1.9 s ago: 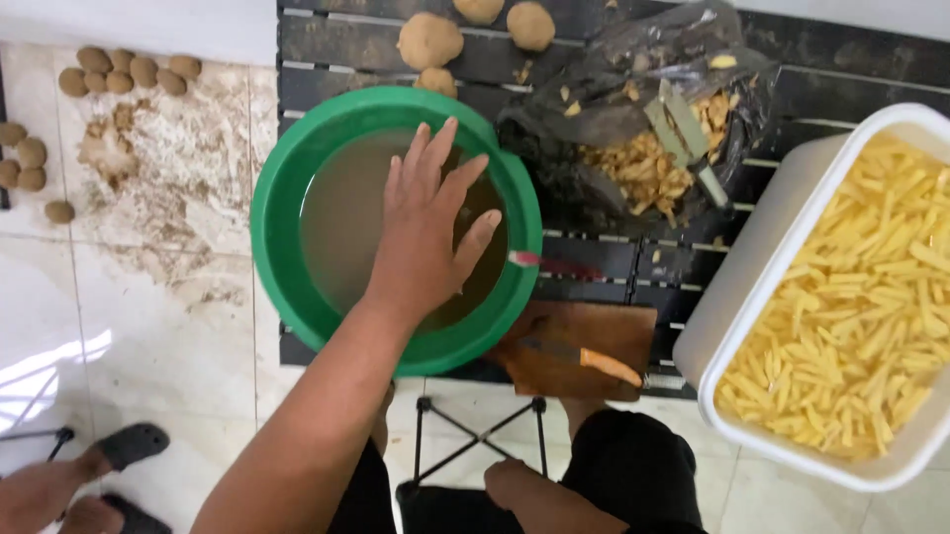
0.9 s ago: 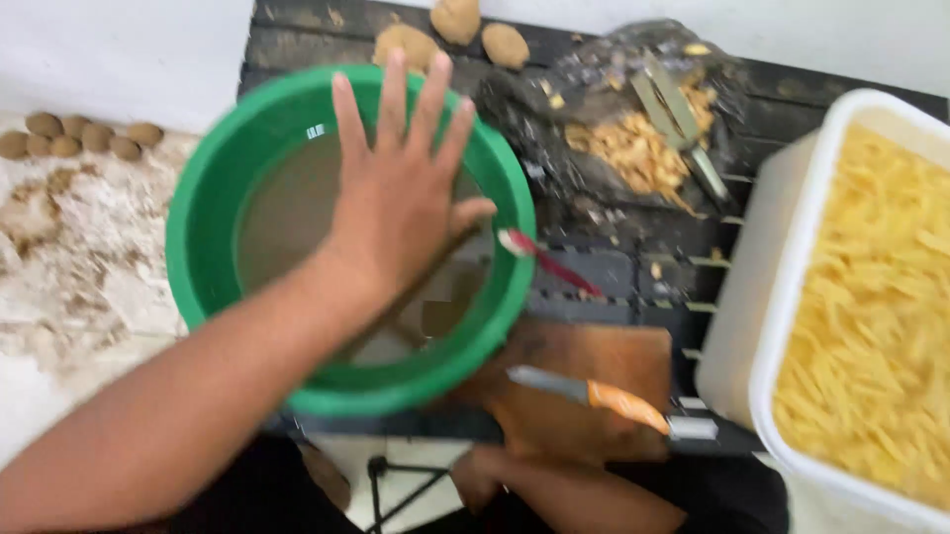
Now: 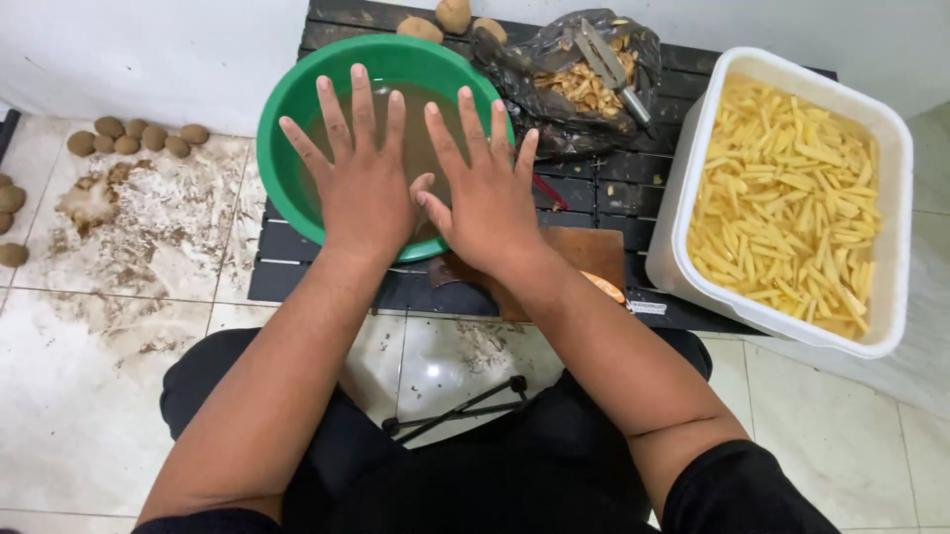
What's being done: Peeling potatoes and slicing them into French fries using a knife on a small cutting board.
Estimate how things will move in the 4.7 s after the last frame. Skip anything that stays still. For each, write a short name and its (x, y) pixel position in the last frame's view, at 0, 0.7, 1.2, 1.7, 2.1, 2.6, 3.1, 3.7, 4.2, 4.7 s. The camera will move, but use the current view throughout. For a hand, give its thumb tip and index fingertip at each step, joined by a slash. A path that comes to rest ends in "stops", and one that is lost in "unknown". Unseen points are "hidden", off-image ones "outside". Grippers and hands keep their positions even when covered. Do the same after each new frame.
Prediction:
red toothbrush: (546, 188) (546, 188) (528, 169) (526, 172) (524, 159) (497, 178) (447, 156) (402, 186) (405, 179) (414, 176)
large brown potato: (420, 31) (420, 31) (424, 30) (420, 22) (388, 75) (371, 171) (365, 180) (367, 179) stops
left hand: (431, 174)/(397, 88) (436, 137)/(420, 146) (435, 39)/(411, 26) (424, 23)/(409, 13) (401, 95)/(376, 67) (392, 182)/(353, 163) (372, 202)/(371, 154) (389, 190)/(352, 181) (379, 182)/(359, 138) (384, 187)/(363, 163)
right hand: (417, 191)/(431, 110) (549, 171)/(547, 143) (548, 189)/(545, 169) (548, 189)/(539, 176) (550, 183)/(542, 175) (525, 198)/(514, 186) (461, 169)/(460, 166) (423, 212)/(406, 192) (416, 196)/(409, 190) (429, 189)/(416, 180)

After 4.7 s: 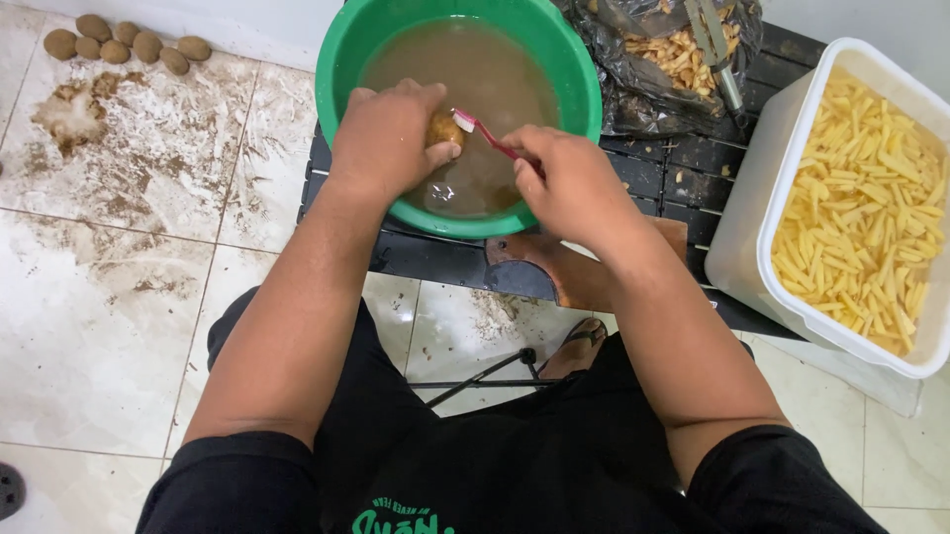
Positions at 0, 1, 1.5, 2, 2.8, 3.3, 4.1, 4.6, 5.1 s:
red toothbrush: (497, 144) (482, 153) (454, 133) (443, 133) (445, 143) (451, 135) (450, 127) (455, 141) (446, 133)
large brown potato: (439, 132) (430, 132) (423, 129) stops
left hand: (454, 150)/(434, 119) (443, 155)/(411, 120) (444, 157)/(403, 138) (437, 155)/(402, 130) (442, 159)/(400, 142) (403, 138)/(402, 141) (429, 159)/(398, 142) (398, 139)/(401, 143) (413, 145)/(395, 144)
right hand: (522, 163)/(502, 150) (506, 180)/(504, 173) (466, 153)/(461, 146) (461, 156)/(455, 146) (468, 176)/(458, 159) (466, 149)/(458, 141) (459, 137)/(446, 132) (472, 165)/(469, 163) (461, 147)/(455, 143)

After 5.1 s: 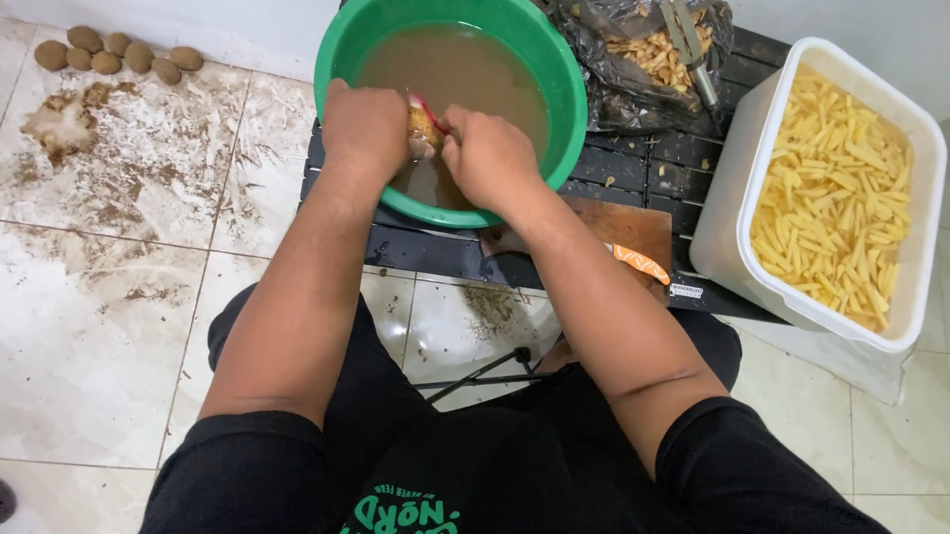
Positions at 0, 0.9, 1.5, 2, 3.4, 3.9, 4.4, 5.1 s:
red toothbrush: (441, 129) (452, 151) (434, 124) (459, 154) (458, 135) (457, 133) (458, 134) (439, 131)
left hand: (408, 144)/(391, 142) (424, 154)/(393, 144) (397, 142)/(393, 146) (422, 148)/(391, 144) (409, 135)/(407, 132) (410, 135)/(405, 128) (429, 166)/(412, 105) (401, 158)/(398, 122)
right hand: (455, 142)/(449, 139) (469, 177)/(467, 171) (446, 134)/(432, 128) (478, 177)/(467, 162) (472, 156)/(461, 139) (472, 157)/(460, 139) (474, 153)/(461, 137) (447, 138)/(435, 129)

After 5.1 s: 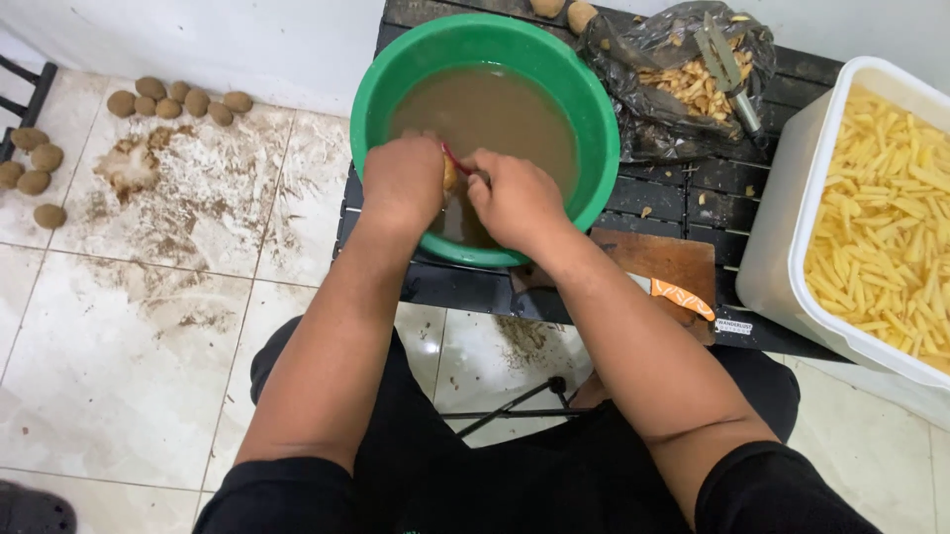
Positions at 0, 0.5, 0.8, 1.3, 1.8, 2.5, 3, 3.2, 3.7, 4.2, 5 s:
red toothbrush: (466, 169) (488, 182) (464, 169) (479, 173) (480, 190) (468, 190) (461, 191) (454, 172) (447, 169) (465, 181) (469, 178)
left hand: (430, 193)/(427, 159) (450, 187)/(446, 146) (431, 185)/(421, 143) (450, 193)/(428, 146) (436, 196)/(420, 155) (434, 188)/(418, 162) (442, 191)/(420, 162) (433, 180)/(420, 161) (433, 176)/(421, 162) (433, 197)/(422, 156) (429, 196)/(422, 158)
right hand: (474, 176)/(463, 167) (505, 203)/(492, 193) (473, 179)/(465, 175) (494, 184)/(481, 183) (498, 209)/(492, 214) (482, 220)/(486, 220) (476, 237)/(479, 221) (464, 208)/(463, 196) (463, 198)/(456, 190) (481, 200)/(472, 199) (479, 186)/(471, 184)

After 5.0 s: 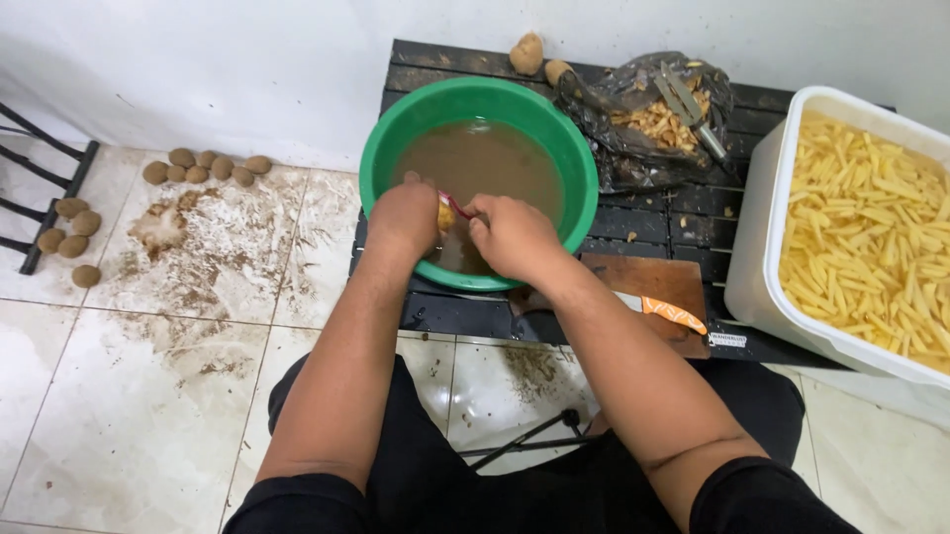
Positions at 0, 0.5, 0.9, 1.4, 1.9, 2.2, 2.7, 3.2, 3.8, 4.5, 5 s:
red toothbrush: (465, 214) (475, 214) (464, 214) (457, 213) (474, 216) (476, 218) (479, 230) (476, 230) (462, 217) (467, 216) (471, 225)
left hand: (431, 233)/(424, 201) (443, 240)/(436, 198) (430, 227)/(423, 202) (419, 223)/(421, 220) (432, 222)/(430, 218) (428, 223)/(428, 221) (428, 221)/(430, 221) (449, 224)/(435, 218) (433, 212)/(435, 219) (430, 222)/(433, 222) (428, 219)/(431, 219)
right hand: (473, 220)/(467, 219) (491, 231)/(481, 227) (474, 219)/(463, 218) (468, 215)/(459, 214) (486, 228)/(476, 225) (485, 225)/(481, 231) (490, 244)/(497, 251) (489, 253)/(492, 256) (475, 236)/(477, 238) (477, 236)/(480, 238) (484, 249)/(485, 239)

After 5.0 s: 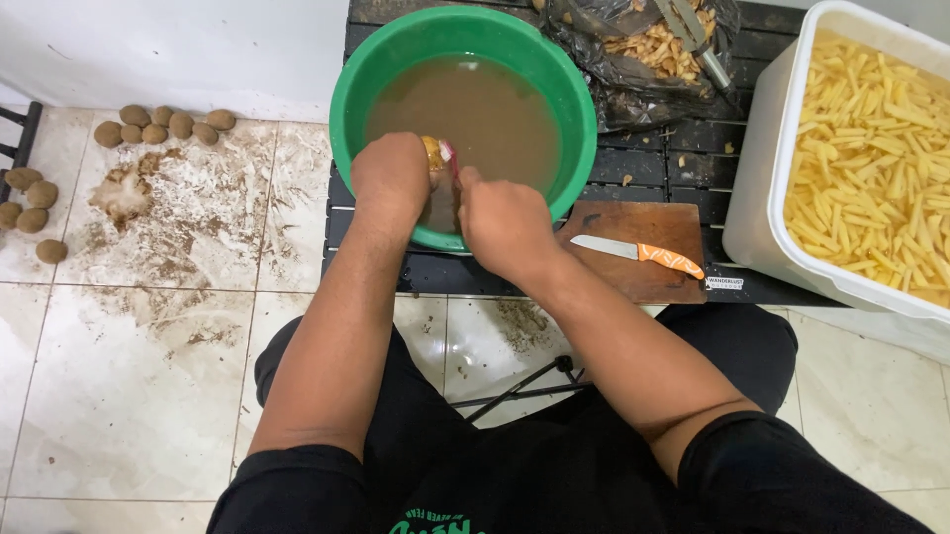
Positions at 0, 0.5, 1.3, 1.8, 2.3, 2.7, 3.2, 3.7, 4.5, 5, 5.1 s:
red toothbrush: (456, 175) (453, 169) (443, 148) (454, 166) (459, 165) (455, 162) (453, 156) (455, 157) (462, 157) (459, 173) (455, 169)
left hand: (409, 171)/(412, 172) (411, 166)/(412, 170) (408, 164)/(414, 172) (411, 160)/(414, 168) (413, 164)/(413, 167) (407, 166)/(409, 171) (406, 160)/(410, 169) (407, 162)/(412, 170) (445, 198)/(409, 136) (434, 177)/(415, 157) (439, 182)/(414, 159)
right hand: (471, 201)/(471, 191) (461, 201)/(467, 190) (456, 175)/(459, 172) (463, 193)/(468, 187) (467, 197)/(470, 190) (466, 183)/(470, 184) (467, 184)/(469, 177) (467, 186)/(471, 186) (475, 180)/(478, 185) (480, 197)/(480, 199) (470, 191)/(472, 193)

